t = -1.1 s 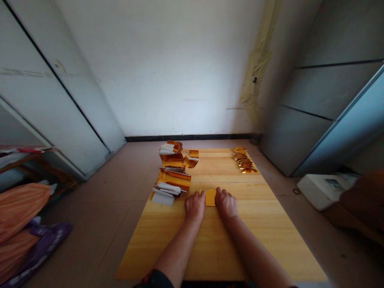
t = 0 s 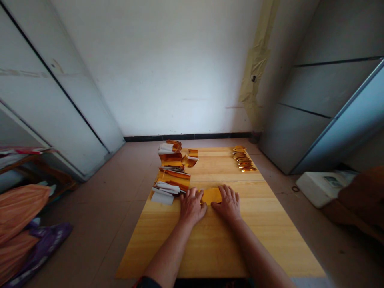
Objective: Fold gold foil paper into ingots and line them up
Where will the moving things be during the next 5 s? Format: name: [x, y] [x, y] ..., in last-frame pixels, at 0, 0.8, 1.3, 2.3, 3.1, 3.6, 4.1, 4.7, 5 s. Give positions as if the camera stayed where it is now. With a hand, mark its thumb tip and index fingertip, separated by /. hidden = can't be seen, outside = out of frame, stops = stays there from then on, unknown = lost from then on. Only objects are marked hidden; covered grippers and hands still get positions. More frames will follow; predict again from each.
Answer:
gold foil sheet: [211, 196] [212, 196] [209, 197] [209, 198] [210, 203] [210, 205] [210, 206] [213, 204] [214, 204]
left hand: [204, 204]/[204, 192] [203, 204]/[204, 191] [202, 205]/[205, 193] [203, 204]/[205, 201] [204, 193]/[203, 197] [204, 193]/[203, 198] [204, 194]/[203, 200] [205, 199]/[204, 203] [205, 199]/[203, 204]
right hand: [216, 201]/[220, 187] [226, 202]/[223, 188] [216, 205]/[211, 199] [216, 196]/[216, 194] [213, 197]/[214, 193] [213, 198]/[213, 194] [211, 198]/[211, 194] [213, 192]/[215, 194] [215, 192]/[216, 194]

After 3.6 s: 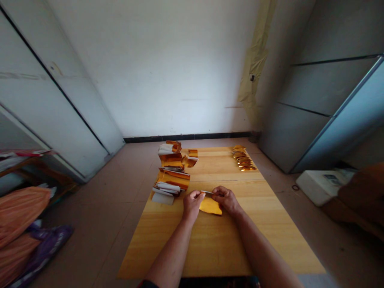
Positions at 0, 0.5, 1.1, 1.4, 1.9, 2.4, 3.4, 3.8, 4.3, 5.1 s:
gold foil sheet: [210, 205] [210, 205] [213, 204] [214, 203] [214, 202] [215, 200] [213, 199] [213, 198] [213, 198] [209, 197]
left hand: [204, 193]/[203, 198] [204, 194]/[203, 200] [206, 199]/[204, 203] [205, 198]/[203, 204] [205, 198]/[202, 204] [207, 198]/[204, 204] [211, 203]/[208, 209] [212, 204]/[209, 211] [213, 207]/[210, 213] [219, 226]/[220, 211]
right hand: [213, 197]/[213, 194] [211, 197]/[211, 193] [213, 192]/[215, 194] [215, 192]/[216, 193] [216, 191]/[217, 192] [217, 189]/[218, 191] [217, 188]/[218, 191] [217, 188]/[218, 190] [214, 187]/[215, 190] [210, 202]/[207, 201]

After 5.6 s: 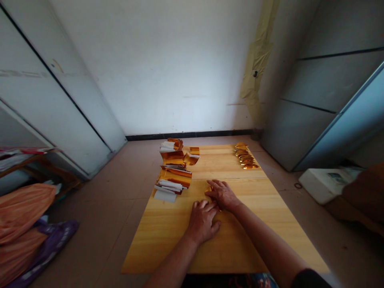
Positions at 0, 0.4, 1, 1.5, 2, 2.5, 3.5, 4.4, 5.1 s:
gold foil sheet: [212, 197] [212, 196] [211, 194] [216, 192] [218, 195] [217, 193] [217, 193] [215, 190] [216, 190]
left hand: [221, 223]/[221, 209] [220, 222]/[221, 209] [214, 211]/[218, 203] [207, 204]/[213, 204] [206, 202]/[213, 198] [212, 201]/[212, 201] [213, 200]/[214, 199] [206, 192]/[211, 188] [208, 187]/[209, 181]
right hand: [211, 199]/[206, 195] [212, 196]/[206, 192] [212, 198]/[208, 197] [217, 202]/[213, 206] [219, 213]/[216, 214] [223, 204]/[223, 209] [223, 204]/[224, 208] [223, 191]/[221, 193] [224, 189]/[224, 192]

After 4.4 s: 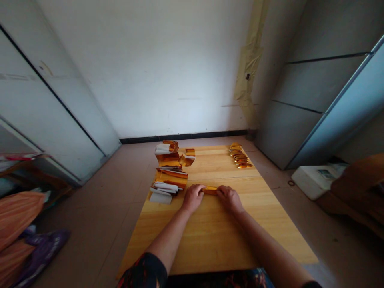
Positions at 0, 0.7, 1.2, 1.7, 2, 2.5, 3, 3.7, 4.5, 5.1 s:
left hand: [202, 193]/[206, 188] [204, 187]/[204, 182] [203, 186]/[205, 183] [207, 188]/[208, 189] [206, 191]/[207, 193] [205, 197]/[210, 196] [202, 199]/[206, 198] [204, 197]/[206, 196] [206, 199]/[207, 198] [205, 197]/[206, 192]
right hand: [219, 191]/[217, 193] [220, 189]/[220, 192] [221, 189]/[220, 192] [218, 190]/[218, 192] [219, 191]/[217, 193] [218, 200]/[211, 195] [223, 200]/[221, 201] [220, 194]/[219, 188] [222, 199]/[221, 199] [223, 195]/[220, 185]

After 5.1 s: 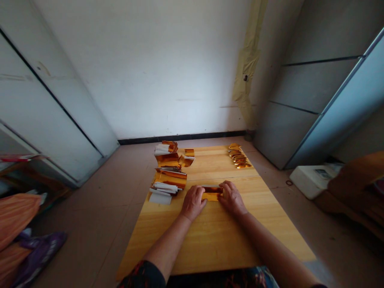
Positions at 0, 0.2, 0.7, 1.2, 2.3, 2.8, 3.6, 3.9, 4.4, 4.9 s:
left hand: [204, 197]/[205, 193] [204, 197]/[206, 185] [205, 199]/[208, 199] [205, 202]/[208, 200] [202, 189]/[206, 181] [206, 192]/[208, 194] [203, 191]/[203, 194] [203, 190]/[200, 193] stops
right hand: [222, 195]/[219, 185] [221, 195]/[218, 189] [221, 199]/[219, 200] [219, 196]/[219, 197] [216, 199]/[214, 198] [216, 197]/[215, 198] [217, 190]/[216, 192] stops

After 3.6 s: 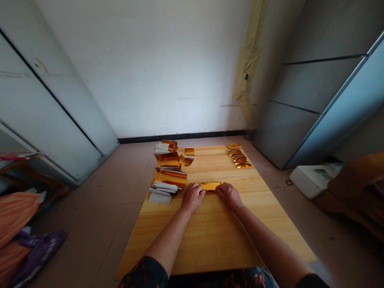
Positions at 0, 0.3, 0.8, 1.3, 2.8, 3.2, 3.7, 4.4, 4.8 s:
left hand: [203, 190]/[203, 194] [203, 190]/[200, 193] [203, 190]/[201, 192] [202, 191]/[201, 190] [204, 199]/[209, 195] [203, 199]/[208, 195] [203, 200]/[209, 194] [206, 194]/[207, 195] [206, 192]/[208, 188]
right hand: [218, 189]/[216, 192] [218, 190]/[217, 190] [219, 189]/[218, 190] [219, 189]/[218, 189] [221, 193]/[220, 192] [216, 189]/[213, 188] [211, 191]/[210, 188] [219, 192]/[217, 182] [219, 192]/[219, 189]

